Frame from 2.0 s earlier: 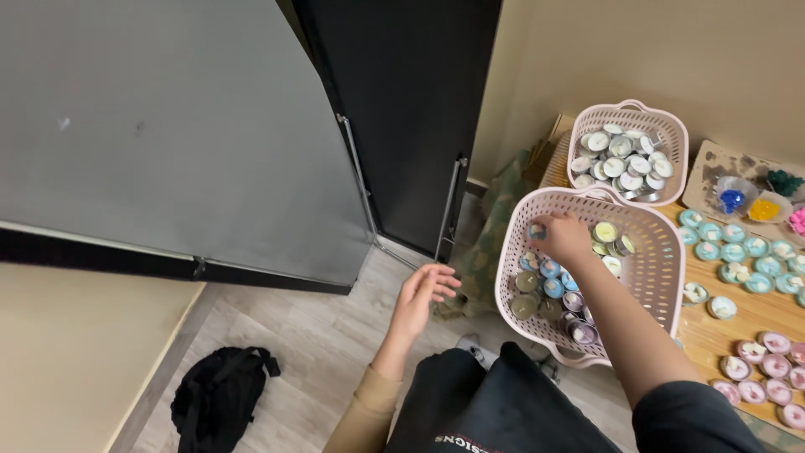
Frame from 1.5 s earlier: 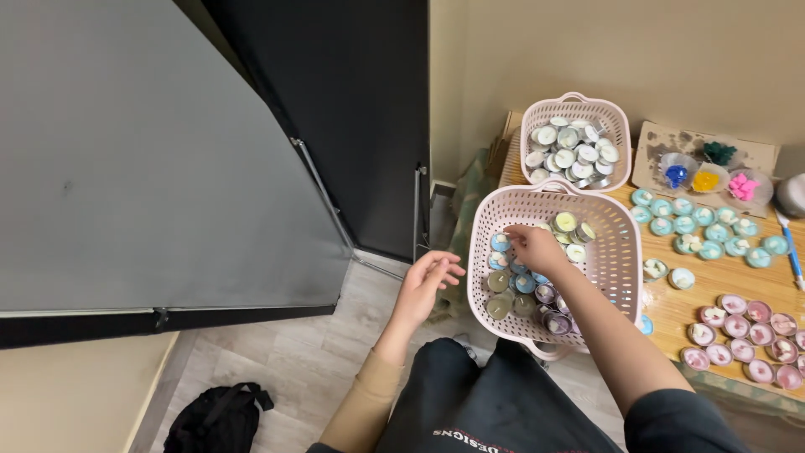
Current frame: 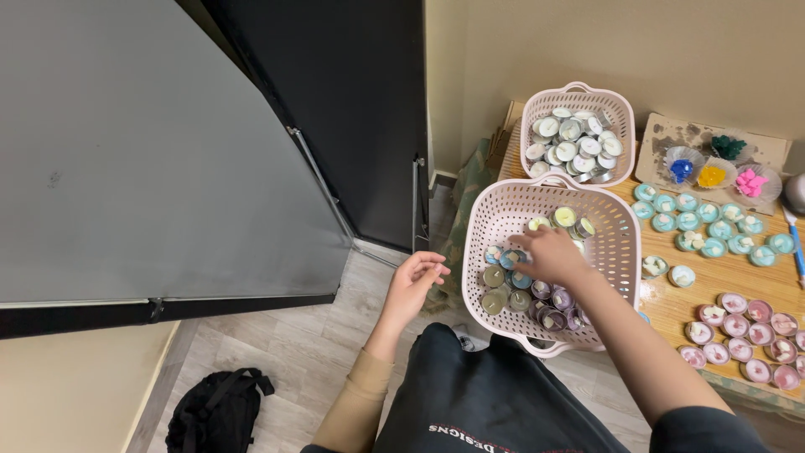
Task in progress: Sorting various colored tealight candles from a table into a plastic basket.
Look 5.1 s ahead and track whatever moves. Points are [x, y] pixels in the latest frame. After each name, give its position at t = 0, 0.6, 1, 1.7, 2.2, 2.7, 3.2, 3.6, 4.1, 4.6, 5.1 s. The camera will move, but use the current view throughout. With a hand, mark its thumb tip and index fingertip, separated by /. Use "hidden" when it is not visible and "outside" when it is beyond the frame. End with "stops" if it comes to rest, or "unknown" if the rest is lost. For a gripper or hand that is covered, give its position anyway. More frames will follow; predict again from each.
blue tealight candle: [643, 317] [624, 318] [655, 303] [486, 250] [489, 257] [494, 251] stops
blue tealight candle: hidden hidden hidden hidden hidden hidden hidden [649, 293] [536, 272] [543, 265] [546, 260]
green tealight with white flower: [653, 266] [653, 266] [653, 266] [653, 266] [653, 266] [653, 266] [653, 266] [653, 266] [653, 266] [653, 266] [637, 259]
left hand: [439, 266]/[443, 261] [504, 261]/[507, 255] [509, 250]/[511, 243] [461, 273]/[462, 265] [464, 269]/[464, 261] [481, 261]/[480, 252] [516, 249]/[516, 241] [483, 255]/[484, 247] [469, 263]/[470, 255] [472, 261]/[472, 253] [490, 255]/[490, 248]
right hand: [517, 268]/[511, 236] [607, 333]/[633, 306] [640, 316]/[655, 296] [490, 265]/[478, 241] [496, 254]/[488, 250] [576, 227]/[566, 216] [595, 301]/[601, 272] [630, 300]/[646, 285] [531, 287]/[519, 261] [537, 282]/[532, 256] [629, 273]/[637, 247]

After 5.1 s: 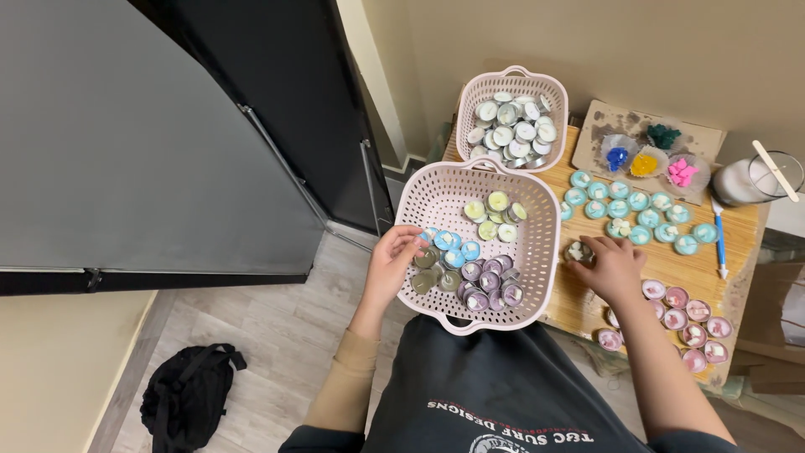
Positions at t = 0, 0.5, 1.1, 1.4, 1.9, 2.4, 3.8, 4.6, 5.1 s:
green tealight with white flower: [579, 252] [543, 248] [426, 274] [426, 274] [418, 262] stops
pale mint tealight candle: [608, 261] [608, 261] [608, 261] [608, 261] [608, 261] [608, 261] [596, 253] [449, 279] [450, 269]
left hand: [418, 240]/[421, 233] [406, 245]/[408, 237] [389, 251]/[392, 243] [389, 250]/[392, 242] [391, 250]/[393, 241] [390, 249]/[393, 241] [416, 243]/[418, 236] [401, 249]/[403, 241] [403, 248]/[406, 241]
right hand: [572, 266]/[583, 240] [541, 262]/[548, 228] [442, 285]/[411, 258] [441, 287]/[415, 259] [425, 277]/[413, 246] [425, 276]/[416, 243] [580, 262]/[600, 237] [459, 287]/[437, 260] [603, 237]/[610, 220]

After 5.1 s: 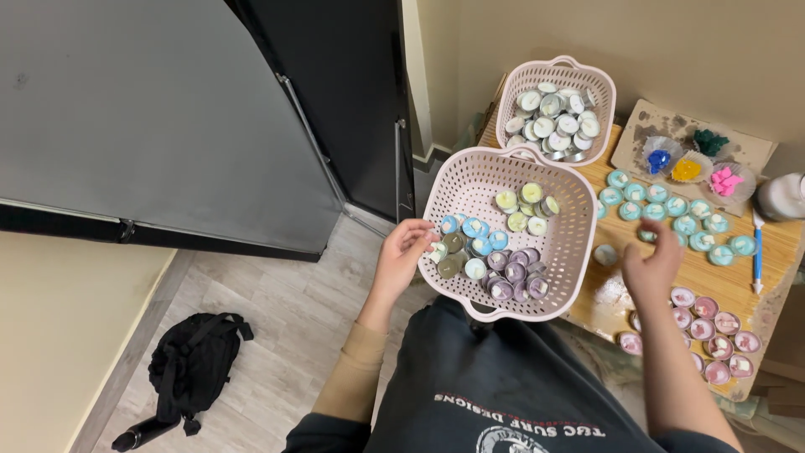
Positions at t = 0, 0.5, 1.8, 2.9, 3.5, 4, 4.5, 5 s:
large pink plastic basket: [507, 233] [507, 234] [511, 237] [526, 251] [518, 250] [504, 249] [510, 255] [510, 256]
pale mint tealight candle: [605, 254] [631, 253] [476, 240] stops
teal tealight candle: [600, 209] [600, 209] [600, 209] [600, 209] [600, 209] [600, 209] [591, 214] [627, 211]
left hand: [429, 236]/[432, 229] [434, 235]/[437, 229] [433, 232]/[434, 223] [466, 195]/[459, 177] [502, 169]/[493, 155] [507, 173]/[501, 158] [431, 228]/[426, 209] [417, 239]/[410, 225]
right hand: [631, 245]/[640, 228] [618, 255]/[641, 244] [508, 273]/[513, 245] [563, 317]/[577, 308] [526, 331]/[524, 337] [522, 353]/[513, 343] [585, 231]/[583, 198] [605, 225]/[619, 202]

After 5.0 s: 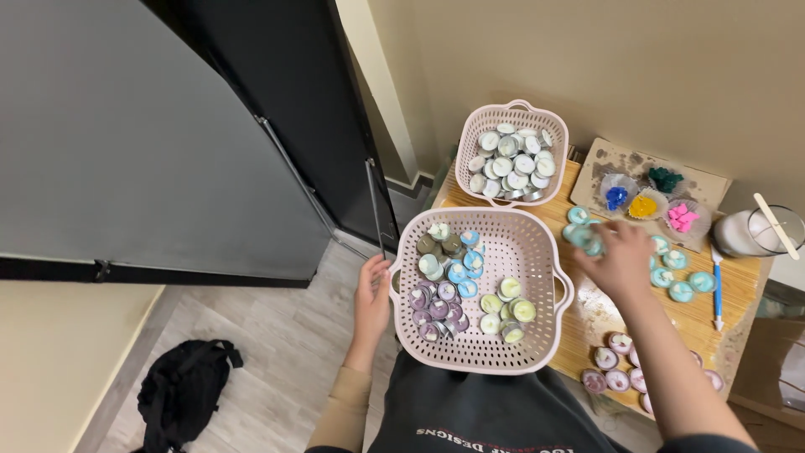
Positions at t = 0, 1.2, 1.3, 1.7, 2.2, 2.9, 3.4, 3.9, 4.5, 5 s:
teal tealight candle: [591, 245] [493, 251] stops
teal tealight candle: [572, 233] [572, 233] [572, 233] [572, 237] [529, 242] [508, 264] stops
teal tealight candle: [577, 215] [577, 215] [577, 215] [577, 215] [577, 215] [577, 215] [573, 218] [571, 222] [511, 244] [508, 247]
left hand: [386, 272]/[381, 257] [401, 266]/[395, 249] stops
right hand: [573, 257]/[587, 235] [575, 249]/[587, 226] [567, 248]/[583, 226] [564, 245]/[587, 232] [527, 259]/[544, 235] [550, 227]/[569, 215] [564, 224]/[595, 216] [560, 226]/[590, 220] [519, 256]/[513, 232] [526, 254]/[518, 232]

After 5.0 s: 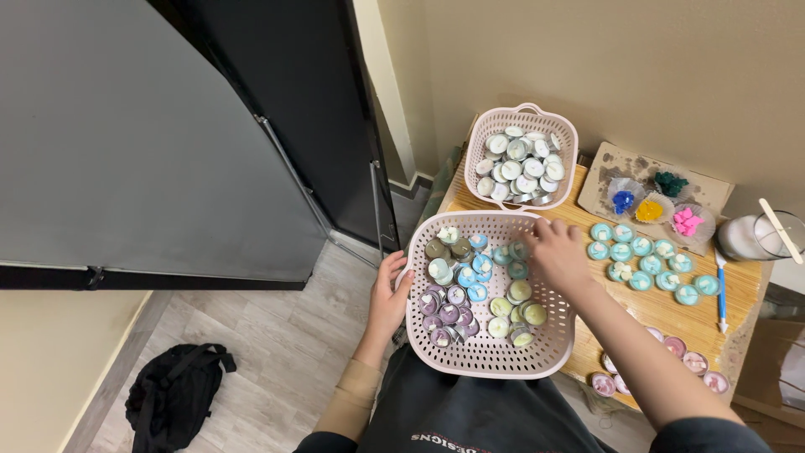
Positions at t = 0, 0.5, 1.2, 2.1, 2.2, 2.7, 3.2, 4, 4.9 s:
teal tealight candle: [597, 250] [599, 249] [522, 246] [505, 244] stops
teal tealight candle: [601, 232] [601, 232] [601, 232] [601, 232] [601, 232] [598, 230] [537, 265] [511, 268] [492, 258]
teal tealight with white flower: [619, 271] [619, 271] [619, 271] [619, 271] [619, 271] [619, 271] [619, 271] [619, 271] [594, 273]
left hand: [412, 272]/[402, 253] [412, 270]/[403, 251] [414, 267]/[404, 248] [414, 269]/[404, 251] [415, 268]/[405, 250] [450, 275]/[434, 247] [516, 270]/[514, 249] [510, 272]/[505, 253] [491, 268]/[484, 253]
right hand: [536, 258]/[527, 235] [590, 259]/[617, 243] [520, 265]/[525, 235] [592, 224]/[606, 216] [599, 234]/[618, 217] [586, 240]/[610, 222] [532, 279]/[543, 250] [632, 330]/[671, 303] [588, 284]/[609, 273]

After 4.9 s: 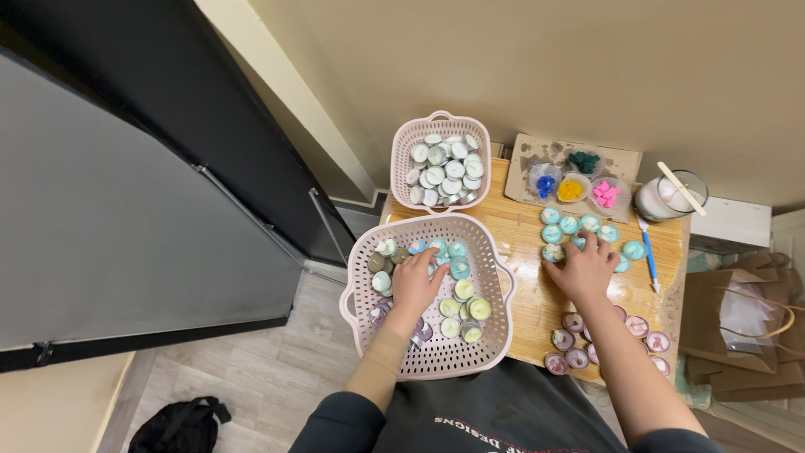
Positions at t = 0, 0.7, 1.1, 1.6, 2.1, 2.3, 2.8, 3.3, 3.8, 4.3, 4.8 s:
teal tealight with white flower: [552, 253] [490, 245] [466, 236] [465, 239] [467, 246] stops
left hand: [447, 266]/[438, 253] [485, 241]/[489, 238] [464, 237]/[465, 233] [473, 243]/[463, 234] [469, 239]/[465, 232] [469, 238]/[465, 231] [467, 249]/[463, 242] [454, 242]/[450, 234] [441, 266]/[441, 254] [428, 242]/[433, 237] [434, 243]/[438, 226]
right hand: [547, 265]/[565, 250] [488, 261]/[496, 235] [508, 257]/[527, 225] [549, 272]/[565, 249] [574, 271]/[587, 257] [570, 268]/[586, 249] [569, 261]/[606, 250] [576, 265]/[593, 246] [574, 273]/[581, 247] [558, 273]/[581, 258] [562, 264]/[578, 248]

